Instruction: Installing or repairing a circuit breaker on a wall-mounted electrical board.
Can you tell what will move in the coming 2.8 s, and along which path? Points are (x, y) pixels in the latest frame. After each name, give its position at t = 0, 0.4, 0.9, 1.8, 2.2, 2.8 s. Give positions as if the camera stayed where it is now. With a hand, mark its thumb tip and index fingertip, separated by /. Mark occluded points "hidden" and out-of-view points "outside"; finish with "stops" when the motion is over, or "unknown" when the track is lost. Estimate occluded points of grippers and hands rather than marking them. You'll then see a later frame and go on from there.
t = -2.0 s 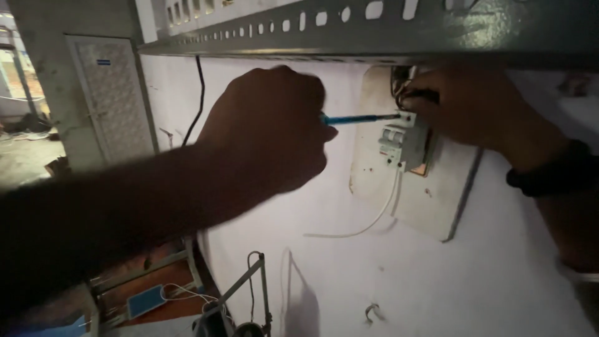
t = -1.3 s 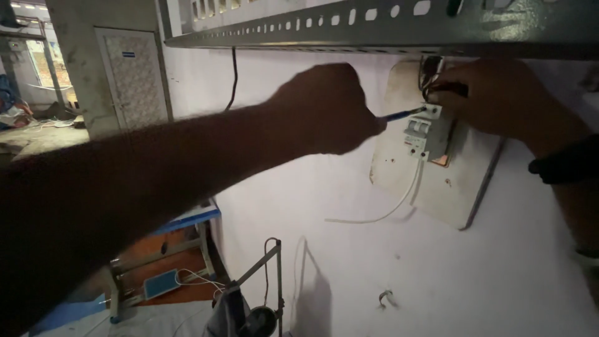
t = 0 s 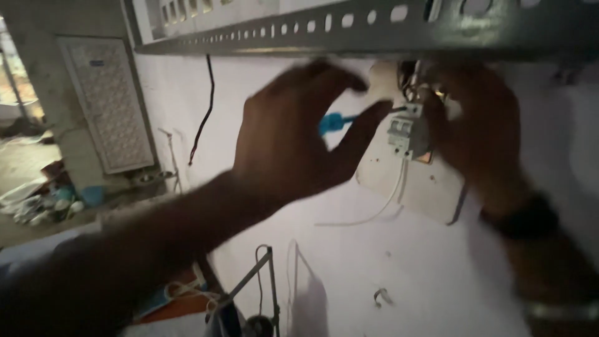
blue screwdriver: (339, 122) (378, 115) (412, 109) hidden hidden hidden
left hand: (378, 118)/(356, 90) (381, 170)/(369, 73) (431, 181)/(395, 62) (396, 104)/(381, 43) (350, 77)/(337, 47) (413, 141)/(369, 37)
right hand: (423, 100)/(423, 85) (306, 176)/(288, 140) (302, 169)/(296, 162) (321, 171)/(322, 162) (334, 204)/(336, 198) (381, 194)/(389, 190)

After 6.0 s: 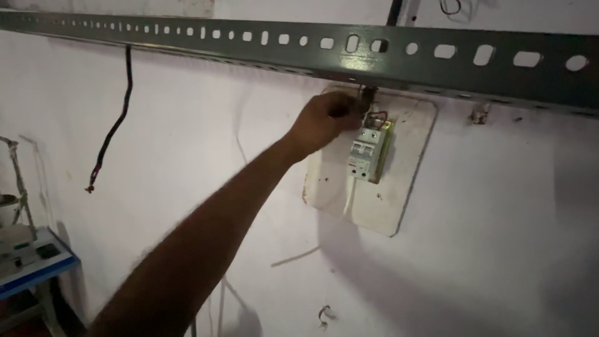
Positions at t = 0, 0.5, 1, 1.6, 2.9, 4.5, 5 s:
blue screwdriver: hidden hidden (512, 261) (390, 110) (432, 165) hidden (324, 139)
left hand: (361, 121)/(360, 110) (371, 122)/(375, 100) (372, 113)/(375, 111) (366, 113)/(363, 104) (347, 129)/(353, 116) (302, 106)/(320, 126) (301, 108)/(324, 130)

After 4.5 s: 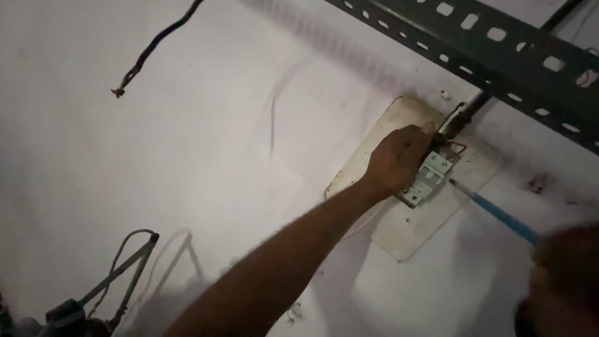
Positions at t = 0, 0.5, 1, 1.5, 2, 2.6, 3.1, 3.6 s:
blue screwdriver: hidden (471, 180) (468, 160) (454, 159) hidden hidden hidden hidden
left hand: (429, 127)/(424, 152) (430, 129)/(427, 159) (428, 126)/(431, 154) (423, 126)/(422, 152) (424, 131)/(426, 145) (430, 159)/(427, 144) (434, 156)/(433, 142) (430, 147)/(426, 142)

